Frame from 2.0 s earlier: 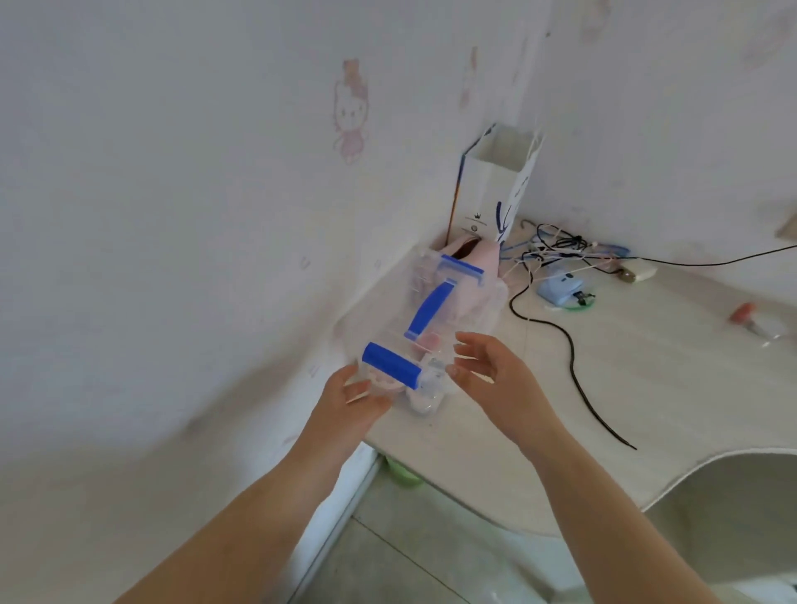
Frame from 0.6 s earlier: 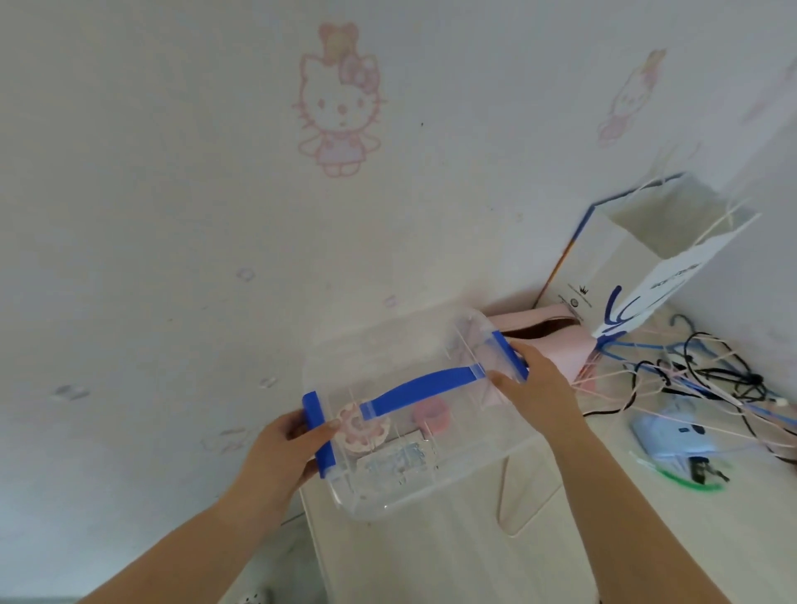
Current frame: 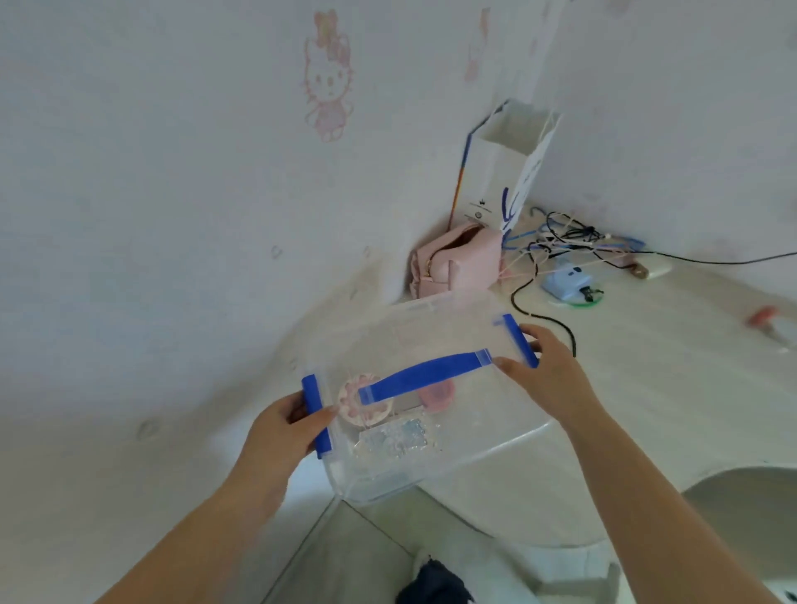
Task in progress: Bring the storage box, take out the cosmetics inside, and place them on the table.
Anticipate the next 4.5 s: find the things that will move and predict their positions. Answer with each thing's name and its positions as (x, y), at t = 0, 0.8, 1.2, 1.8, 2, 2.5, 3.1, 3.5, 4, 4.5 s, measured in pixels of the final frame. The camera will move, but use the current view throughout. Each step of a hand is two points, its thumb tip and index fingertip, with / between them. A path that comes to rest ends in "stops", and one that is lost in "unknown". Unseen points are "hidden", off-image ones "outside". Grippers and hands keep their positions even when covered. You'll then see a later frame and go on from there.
clear plastic storage box with blue latches: (423, 401) outside hidden hidden hidden hidden hidden hidden outside outside
clear box lid with blue handle: (423, 376) outside hidden hidden hidden hidden hidden hidden outside outside
round pink and white floral compact: (364, 400) outside hidden hidden hidden hidden hidden hidden outside outside
ornate blue and cream rectangular palette: (395, 440) outside hidden hidden hidden hidden hidden hidden outside outside
small round pink blush compact: (436, 392) outside hidden hidden hidden hidden hidden hidden outside outside
left hand: (334, 411)/(330, 397) outside unknown

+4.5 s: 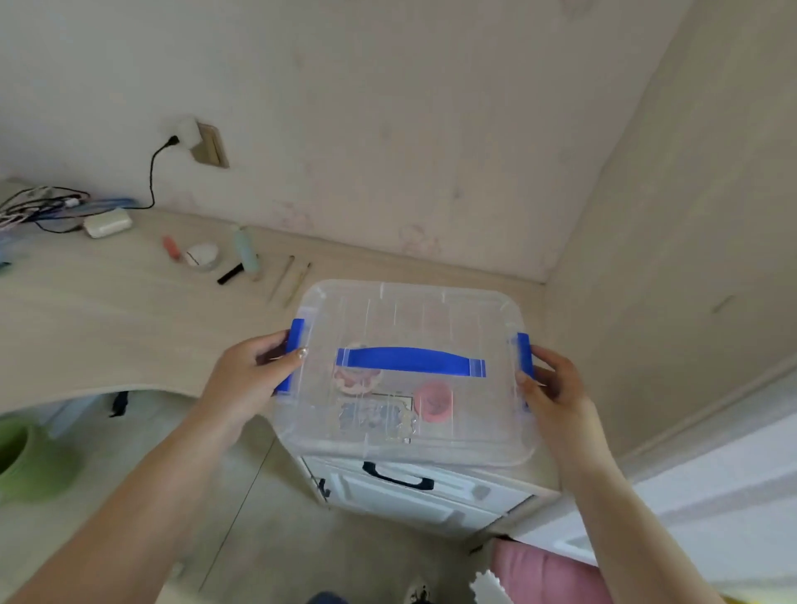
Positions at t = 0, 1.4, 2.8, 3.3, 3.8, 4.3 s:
clear plastic storage box with blue latches: (407, 379) (425, 299) (425, 311) stops
clear box lid with blue handle: (410, 362) (429, 286) (428, 279) (436, 220) (441, 208) (441, 236)
round pink and white floral compact: (356, 372) (388, 306) stops
ornate blue and cream rectangular palette: (374, 416) (397, 320) (393, 328) stops
small round pink blush compact: (432, 401) (442, 333) (443, 342) stops
left hand: (303, 349)/(310, 330) (361, 253)/(353, 267) (362, 285)/(349, 258) (351, 197)/(357, 197) (377, 171)/(384, 192) (379, 214)/(381, 211)
right hand: (519, 373)/(526, 346) (504, 285)/(507, 284) (462, 337)/(495, 291) (485, 254)/(520, 228) (506, 198)/(518, 204) (481, 231)/(519, 228)

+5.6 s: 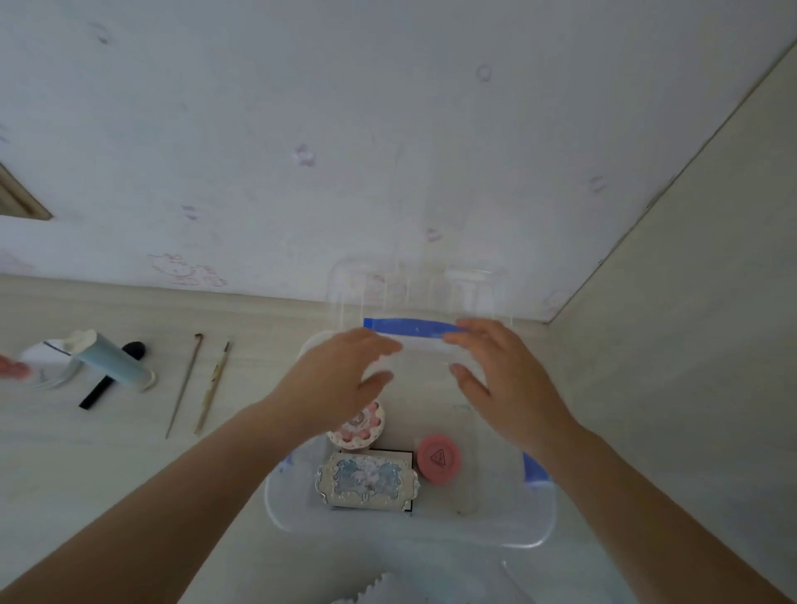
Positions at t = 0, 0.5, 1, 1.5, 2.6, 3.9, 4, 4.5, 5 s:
round pink and white floral compact: (357, 425) (366, 432) (362, 433) (362, 433) (299, 386) outside outside outside outside
ornate blue and cream rectangular palette: (366, 481) (366, 481) (367, 483) (369, 483) (396, 383) (14, 469) (14, 465) outside outside
left hand: (393, 363)/(405, 332) (355, 441)/(382, 407) (344, 443)/(382, 403) (345, 454)/(380, 398) (284, 402)/(277, 389) outside outside outside outside
right hand: (454, 361)/(443, 332) (403, 465)/(405, 441) (400, 484)/(393, 457) (395, 478)/(396, 457) (423, 360)/(418, 367) (3, 508)/(24, 487) (4, 499)/(26, 481) outside/(8, 503) (0, 480)/(11, 503)

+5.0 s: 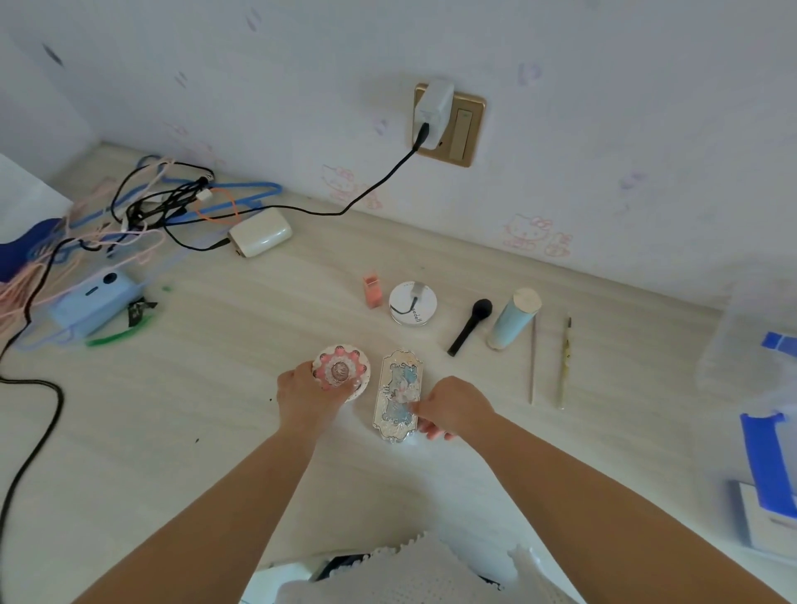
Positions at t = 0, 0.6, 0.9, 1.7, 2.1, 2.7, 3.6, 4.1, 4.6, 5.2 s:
cream rectangular palette with black border: (771, 521) (771, 521) (771, 521) (774, 519) (763, 519) (770, 522) (754, 391) (506, 432) (475, 429) (477, 414)
small round pink blush compact: outside outside outside outside outside outside outside (592, 401) (542, 452) (533, 443)
left hand: (355, 383)/(320, 370) (422, 354)/(424, 334) (691, 387)/(696, 358) (796, 538)/(768, 476) (787, 541)/(775, 472) outside/(773, 477) (785, 394)/(769, 383) (508, 431)/(510, 418) (471, 436)/(471, 423) (498, 450)/(456, 380)
right hand: (403, 403)/(421, 428) (483, 371)/(479, 358) (726, 417)/(732, 396) outside outside outside outside (629, 409)/(623, 393) (569, 464)/(559, 456) (563, 462)/(555, 465)

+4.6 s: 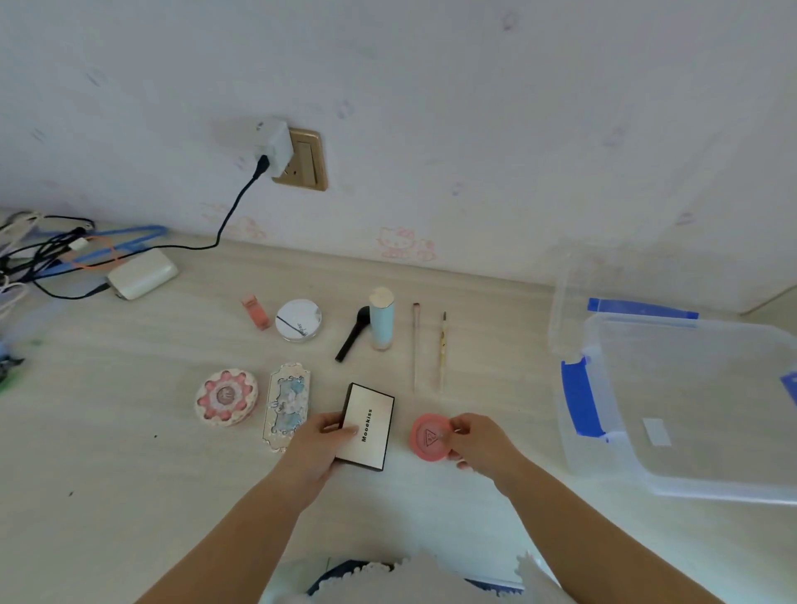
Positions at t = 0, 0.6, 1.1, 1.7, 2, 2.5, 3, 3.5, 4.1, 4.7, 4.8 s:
clear box lid with blue handle: (643, 308) (643, 308) (643, 308) (643, 308) (643, 308) (643, 308) (640, 310) (672, 287) (751, 331) (719, 397) (714, 398)
cream rectangular palette with black border: (365, 426) (370, 413) (365, 410) (344, 406) stops
left hand: (356, 432)/(357, 420) (386, 442)/(342, 384) (382, 432)/(339, 382) (409, 395)/(409, 375) (514, 326)/(526, 312) (573, 293)/(562, 282) (574, 304)/(552, 294) (590, 261)/(582, 270) (648, 316)/(624, 318) (608, 408)/(637, 401) (603, 410)/(633, 403)
right hand: (445, 440)/(440, 435) (441, 439)/(437, 444) (441, 437)/(436, 442) (453, 380)/(455, 385) (574, 306)/(571, 303) outside (741, 301)/(744, 293) outside outside outside outside

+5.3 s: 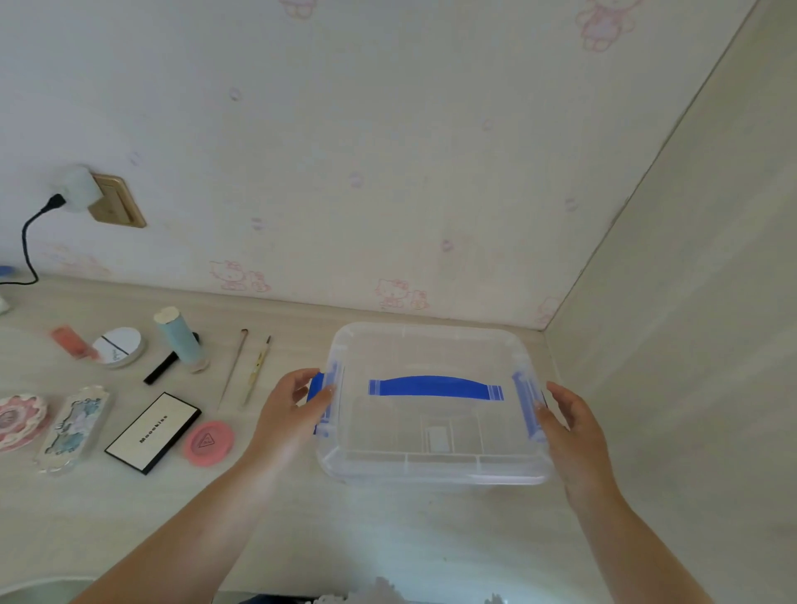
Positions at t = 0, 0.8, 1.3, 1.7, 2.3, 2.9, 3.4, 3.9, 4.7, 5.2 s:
clear plastic storage box with blue latches: (433, 415) (433, 415) (433, 415) (436, 407) (436, 408) (448, 305) outside hidden hidden hidden
clear box lid with blue handle: (435, 390) (436, 387) (436, 384) (436, 383) (437, 384) (458, 214) outside hidden hidden hidden
left hand: (330, 384)/(328, 375) (352, 382)/(340, 371) (348, 377)/(353, 364) (347, 372)/(354, 360) (341, 417)/(352, 401) (308, 228)/(304, 191) unknown
right hand: (537, 401)/(545, 379) (521, 402)/(522, 389) (526, 398)/(531, 377) (527, 398)/(534, 373) (524, 424)/(512, 417) (639, 288)/(562, 257) unknown

